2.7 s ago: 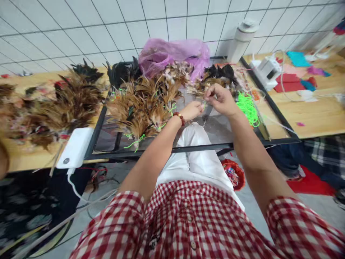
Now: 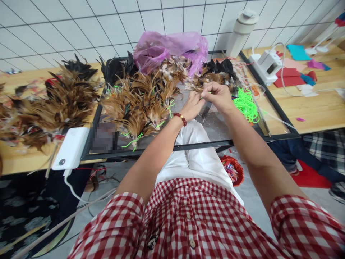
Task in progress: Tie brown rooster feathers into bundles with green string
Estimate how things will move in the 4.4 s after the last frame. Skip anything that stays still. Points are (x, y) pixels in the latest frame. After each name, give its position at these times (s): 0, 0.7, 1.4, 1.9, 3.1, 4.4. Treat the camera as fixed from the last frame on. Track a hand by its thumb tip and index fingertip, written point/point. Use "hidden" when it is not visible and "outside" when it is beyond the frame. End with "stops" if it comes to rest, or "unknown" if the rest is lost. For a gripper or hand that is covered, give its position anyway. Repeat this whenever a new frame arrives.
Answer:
brown feather bundle with green string: (200, 94) (199, 94) (194, 93) (196, 92) (194, 85) hidden
left hand: (204, 98)/(203, 102) (203, 96)/(201, 104) (197, 93)/(196, 95) (198, 88)/(198, 92) (203, 90)/(195, 97) (202, 89)/(205, 89)
right hand: (199, 94)/(204, 96) (199, 97)/(203, 98) (196, 99)/(201, 99) (197, 89)/(200, 91) (196, 91)/(203, 94) (192, 86)/(193, 93)

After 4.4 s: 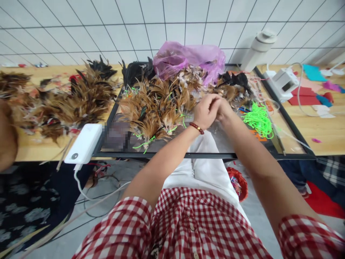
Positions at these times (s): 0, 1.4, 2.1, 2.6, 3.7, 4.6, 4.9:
small bunch of brown feathers: hidden (206, 103) (202, 102) (213, 98) (201, 97) (205, 98) (195, 95)
left hand: (219, 99)/(221, 99) (205, 103)/(207, 102) (202, 102)/(204, 102) (217, 101)/(217, 100) (203, 97)/(204, 98) (207, 99)/(206, 101) (199, 98)/(199, 98)
right hand: (207, 95)/(207, 101) (216, 99)/(213, 98) (218, 98)/(219, 99) (210, 100)/(221, 99) (223, 92)/(220, 96) (206, 102)/(212, 104) (220, 93)/(221, 97)

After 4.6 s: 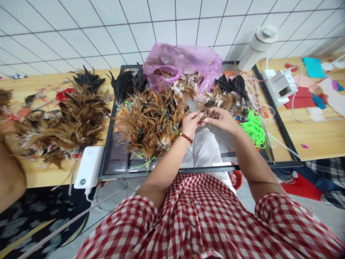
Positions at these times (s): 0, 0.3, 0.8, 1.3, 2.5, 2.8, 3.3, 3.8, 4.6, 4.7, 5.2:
small bunch of brown feathers: (201, 112) (191, 108) (197, 110) (199, 112) (204, 111) (204, 110) (205, 111) (207, 114) (193, 110) (193, 110) (200, 117)
left hand: (203, 112)/(202, 114) (195, 110)/(196, 112) (198, 112)/(200, 113) (199, 109)/(199, 111) (204, 113)/(203, 116) (205, 115)/(205, 117) (205, 116)/(205, 119) (209, 120)/(212, 122) (200, 106)/(199, 110) (199, 106)/(198, 111) (198, 118)/(204, 120)
right hand: (203, 119)/(208, 117) (217, 106)/(218, 109) (210, 111)/(210, 110) (205, 119)/(204, 119) (204, 117)/(206, 115) (205, 118)/(207, 109) (206, 120)/(207, 109) (209, 116)/(212, 118) (204, 118)/(202, 116) (206, 116)/(203, 117) (205, 116)/(204, 118)

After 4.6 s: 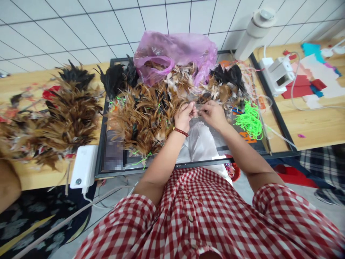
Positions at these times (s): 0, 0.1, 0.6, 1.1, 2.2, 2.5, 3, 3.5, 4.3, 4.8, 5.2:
small bunch of brown feathers: (189, 104) (188, 104) (196, 111) (183, 100) (185, 102) (189, 101) (195, 108) (199, 106) (193, 108) (184, 102) (186, 104)
left hand: (195, 100)/(195, 104) (194, 100)/(194, 105) (194, 113)/(201, 114) (189, 99)/(190, 100) (195, 99)/(193, 106) (196, 104)/(194, 109) (200, 114)/(199, 117) (203, 113)/(202, 115) (200, 110)/(201, 111) (189, 104)/(192, 105) (194, 107)/(197, 108)
right hand: (200, 112)/(198, 111) (202, 110)/(199, 111) (201, 109)/(200, 112) (199, 115)/(198, 112) (200, 114)/(196, 113) (202, 111)/(198, 111) (200, 110)/(198, 109) (200, 110)/(200, 115) (197, 113)/(199, 94) (210, 109)/(209, 109) (205, 108)/(198, 110)

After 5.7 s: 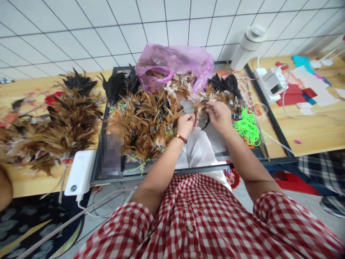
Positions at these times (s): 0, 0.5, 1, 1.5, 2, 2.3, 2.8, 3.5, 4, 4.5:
small bunch of brown feathers: (193, 114) (182, 108) (185, 111) (187, 110) (190, 111) (187, 110) (181, 108) (187, 114) (184, 110) (183, 113)
left hand: (195, 117)/(198, 119) (188, 109)/(189, 112) (193, 111)/(194, 113) (196, 113)/(197, 115) (200, 117)/(201, 119) (193, 112)/(195, 114) (187, 110)/(190, 111) (193, 115)/(195, 118) (189, 110)/(191, 112) (192, 112)/(193, 114)
right hand: (207, 110)/(203, 106) (205, 110)/(204, 112) (205, 108)/(207, 109) (199, 114)/(200, 109) (201, 113)/(202, 115) (209, 105)/(209, 106) (200, 118)/(197, 115) (207, 111)/(204, 110) (203, 112)/(200, 112) (200, 115)/(198, 116)

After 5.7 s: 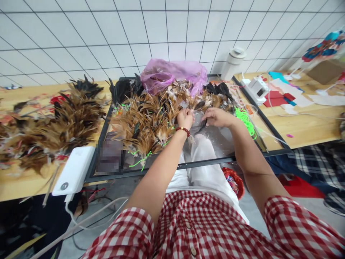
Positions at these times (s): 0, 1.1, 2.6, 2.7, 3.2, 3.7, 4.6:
small bunch of brown feathers: (186, 109) (192, 105) (203, 109) (204, 109) (202, 108) (191, 104) (182, 107)
long dark curved feather: (202, 127) hidden (218, 108) (219, 109) (209, 106) (189, 103) (178, 106)
left hand: (193, 110)/(193, 112) (195, 109)/(196, 111) (207, 115)/(206, 120) (210, 117)/(206, 121) (209, 111)/(208, 117) (199, 108)/(200, 111) (190, 105)/(192, 108)
right hand: (207, 123)/(203, 123) (200, 110)/(195, 106) (208, 116)/(206, 116) (209, 118)/(206, 118) (200, 111)/(206, 113) (193, 114)/(197, 101) (205, 103)/(209, 105)

